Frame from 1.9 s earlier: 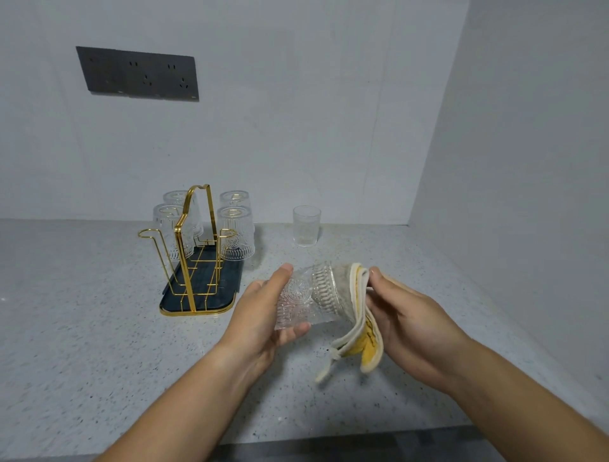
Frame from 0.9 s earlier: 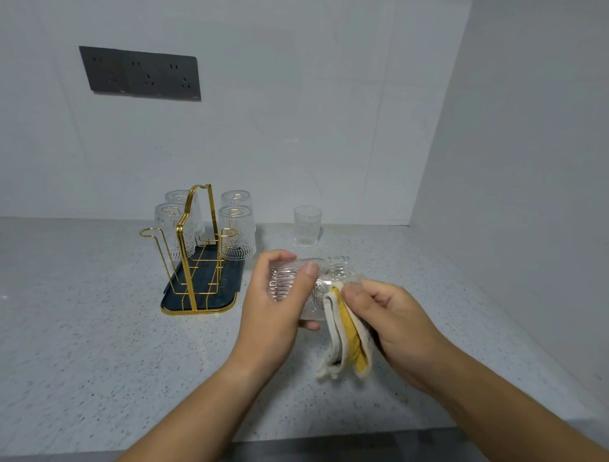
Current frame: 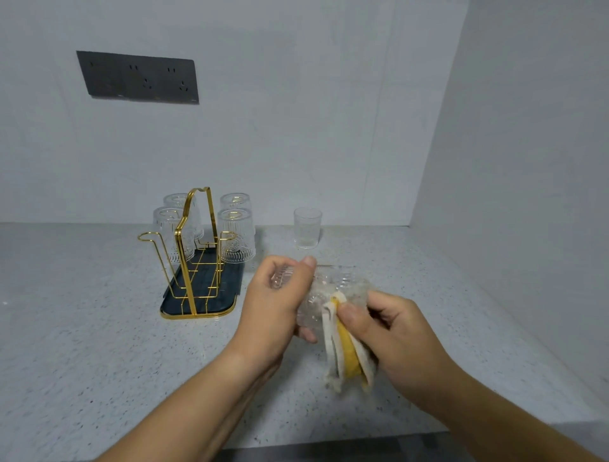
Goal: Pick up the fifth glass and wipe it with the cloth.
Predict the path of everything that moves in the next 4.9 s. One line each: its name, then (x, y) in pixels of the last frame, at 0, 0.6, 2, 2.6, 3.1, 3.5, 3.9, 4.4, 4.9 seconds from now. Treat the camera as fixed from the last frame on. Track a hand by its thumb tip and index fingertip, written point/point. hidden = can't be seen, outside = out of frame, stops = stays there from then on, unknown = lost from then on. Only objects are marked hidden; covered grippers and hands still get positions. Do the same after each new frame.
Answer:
clear patterned glass: (319, 293) (319, 302) (326, 306) (327, 330) (319, 313) (306, 286) (301, 268) (304, 266) (300, 271)
grey and yellow cloth: (346, 333) (351, 339) (347, 330) (375, 328) (369, 292) (355, 301) (336, 311) (336, 317) (329, 335)
left hand: (314, 254)/(306, 270) (311, 267)/(301, 274) (316, 267)/(320, 284) (336, 337)/(342, 333) (328, 330)/(337, 313) (322, 276)/(328, 269) (337, 267)/(319, 246) (344, 269)/(316, 250) (344, 274)/(314, 260)
right hand: (342, 309)/(327, 320) (347, 304)/(327, 317) (325, 337)/(336, 353) (353, 324)/(344, 318) (372, 271)/(360, 266) (373, 269)/(349, 260) (351, 268)/(336, 261) (363, 267)/(313, 264) (340, 284)/(313, 288)

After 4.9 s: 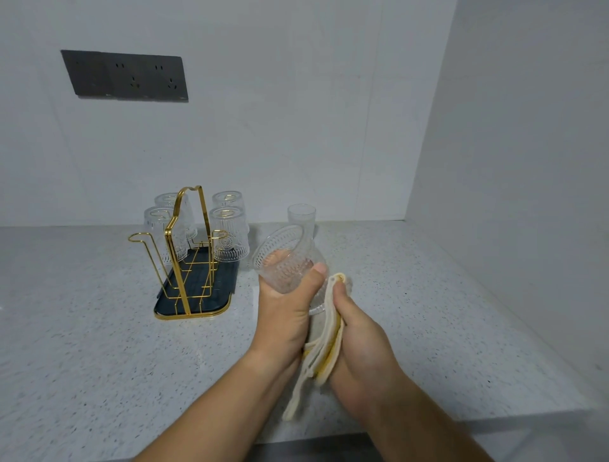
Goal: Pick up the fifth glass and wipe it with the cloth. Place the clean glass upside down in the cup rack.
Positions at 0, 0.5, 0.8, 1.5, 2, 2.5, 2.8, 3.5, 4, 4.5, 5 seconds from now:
clear patterned glass: (291, 268) (292, 271) (303, 278) (295, 296) (267, 280) (213, 239) (190, 205) (147, 222) (152, 247) (154, 258) (153, 261)
grey and yellow cloth: (324, 331) (329, 333) (334, 332) (366, 319) (379, 329) stops
left hand: (335, 269)/(305, 256) (323, 274)/(299, 259) (339, 289)/(308, 265) (319, 292)/(309, 278) (286, 279)/(277, 260) (207, 248)/(212, 238) (102, 221)/(135, 241) (85, 216)/(111, 234) (95, 206)/(142, 237) (101, 220)/(149, 245) (104, 223)/(150, 246)
right hand: (332, 280)/(306, 285) (338, 280)/(305, 290) (344, 279)/(310, 289) (358, 306)/(349, 321) (288, 284)/(263, 284) (223, 229)/(189, 228) (165, 197)/(187, 192) (107, 226)/(131, 183) (118, 252)/(140, 216) (121, 259)/(149, 231) (115, 262)/(155, 237)

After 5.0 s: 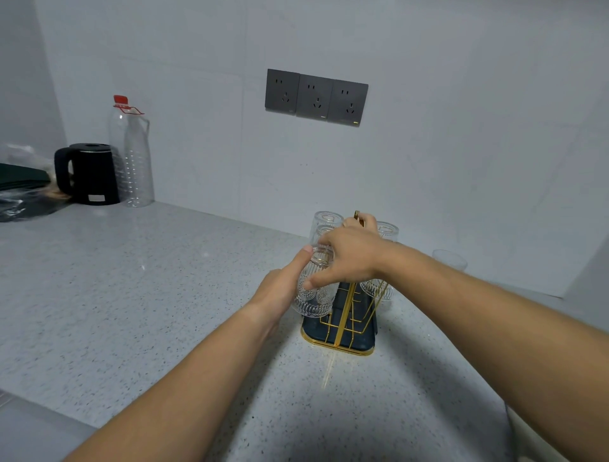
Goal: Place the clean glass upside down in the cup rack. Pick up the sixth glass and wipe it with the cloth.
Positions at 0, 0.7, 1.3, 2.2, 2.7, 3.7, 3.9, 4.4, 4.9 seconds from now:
clear patterned glass: (448, 262) (448, 262) (448, 262) (450, 273) (491, 280) (506, 409) (514, 411) (558, 395) (561, 389)
grey and yellow cloth: (528, 440) (528, 440) (528, 440) (528, 440) (528, 440) (521, 421) (518, 416) (503, 385) (505, 363)
left hand: (313, 241)/(313, 264) (313, 239)/(309, 259) (465, 234)/(455, 240) (449, 259)/(447, 269) (480, 273)/(493, 268) (524, 396)/(501, 377) (536, 401)/(505, 378) (597, 374)/(548, 355) (583, 358)/(560, 348)
right hand: (301, 278)/(326, 258) (303, 280)/(314, 233) (481, 266)/(480, 263) (442, 289)/(448, 272) (482, 288)/(484, 273) outside/(528, 423) (533, 445)/(532, 436) (605, 366)/(557, 348) outside/(591, 329)

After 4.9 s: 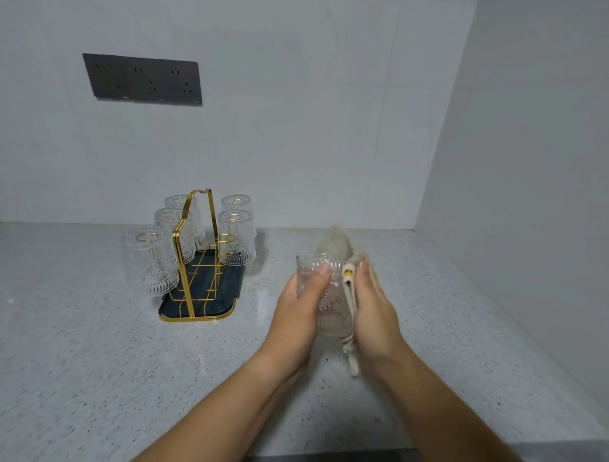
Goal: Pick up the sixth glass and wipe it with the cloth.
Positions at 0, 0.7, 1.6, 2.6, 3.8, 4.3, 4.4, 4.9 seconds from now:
clear patterned glass: (324, 294) (333, 291) (322, 277) (307, 271) (315, 274) (315, 274) (316, 274) (328, 287)
grey and yellow cloth: (346, 291) (355, 280) (338, 313) (327, 294) (326, 324) (335, 315) (331, 325) (357, 308)
left hand: (330, 266)/(337, 264) (336, 268)/(348, 263) (305, 243)/(316, 252) (325, 256)/(318, 258) (324, 256)/(311, 266) (321, 252)/(319, 257) (311, 245)/(311, 262) (341, 277)/(345, 271)
right hand: (359, 263)/(354, 244) (363, 258)/(356, 235) (340, 302)/(351, 261) (333, 288)/(338, 248) (331, 310)/(340, 272) (337, 291)/(338, 254) (332, 308)/(340, 268) (361, 275)/(360, 246)

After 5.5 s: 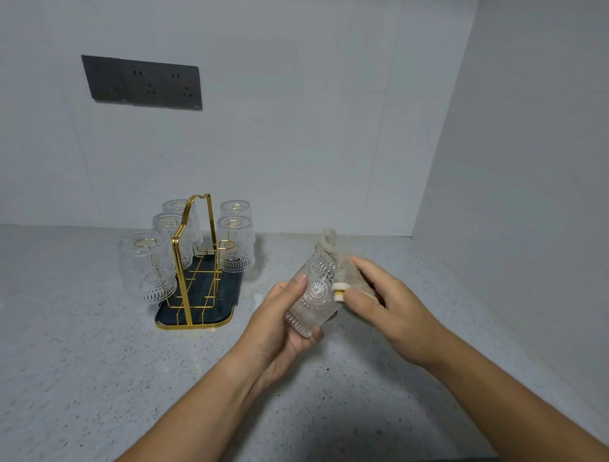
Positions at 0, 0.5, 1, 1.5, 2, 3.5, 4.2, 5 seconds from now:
clear patterned glass: (316, 293) (316, 305) (315, 308) (326, 305) (324, 309) (323, 312) (319, 310) (319, 314)
grey and yellow cloth: (344, 273) (352, 304) (338, 310) (338, 318) (337, 329) (326, 314) (336, 329) (322, 323)
left hand: (314, 275)/(319, 279) (313, 274)/(340, 288) (310, 273)/(341, 293) (317, 266)/(319, 284) (323, 272)/(312, 282) (316, 274)/(322, 294) (317, 276)/(310, 283) (317, 278)/(317, 295)
right hand: (339, 288)/(330, 262) (330, 362)/(303, 313) (324, 371)/(306, 321) (325, 367)/(315, 337) (325, 349)/(299, 324) (309, 390)/(285, 330) (325, 308)/(294, 320) (299, 357)/(290, 335)

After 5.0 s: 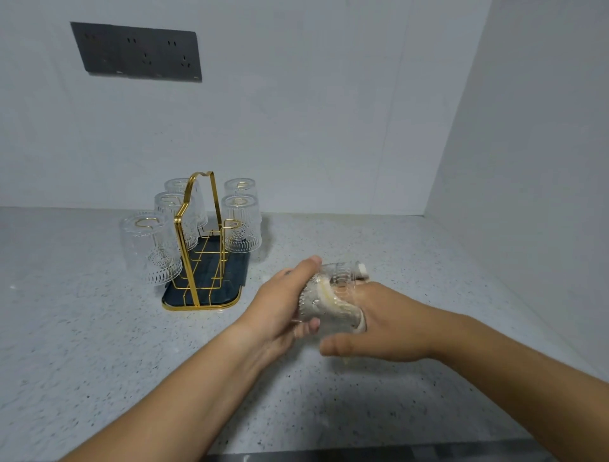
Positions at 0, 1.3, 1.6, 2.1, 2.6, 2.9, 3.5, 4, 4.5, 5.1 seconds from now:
clear patterned glass: (330, 295) (313, 277) (314, 274) (314, 271) (331, 275) (329, 273) (331, 275) (336, 274) (345, 304) (337, 308)
grey and yellow cloth: (335, 305) (351, 294) (351, 298) (346, 305) (356, 292) (351, 301) (353, 304) (363, 304) (375, 299) (385, 288)
left hand: (328, 258)/(328, 275) (290, 242)/(291, 254) (292, 243)/(287, 250) (315, 263)/(299, 244) (320, 241)/(338, 262) (317, 230)/(312, 251) (313, 232)/(312, 260) (346, 261)/(324, 257) (339, 264)/(368, 318) (349, 310)/(360, 306)
right hand: (311, 340)/(300, 317) (343, 265)/(340, 268) (344, 268)/(348, 255) (348, 256)/(319, 266) (350, 271)/(339, 289) (361, 256)/(340, 286) (357, 267)/(342, 294) (374, 260)/(348, 286) (357, 280)/(359, 306) (380, 249)/(363, 268)

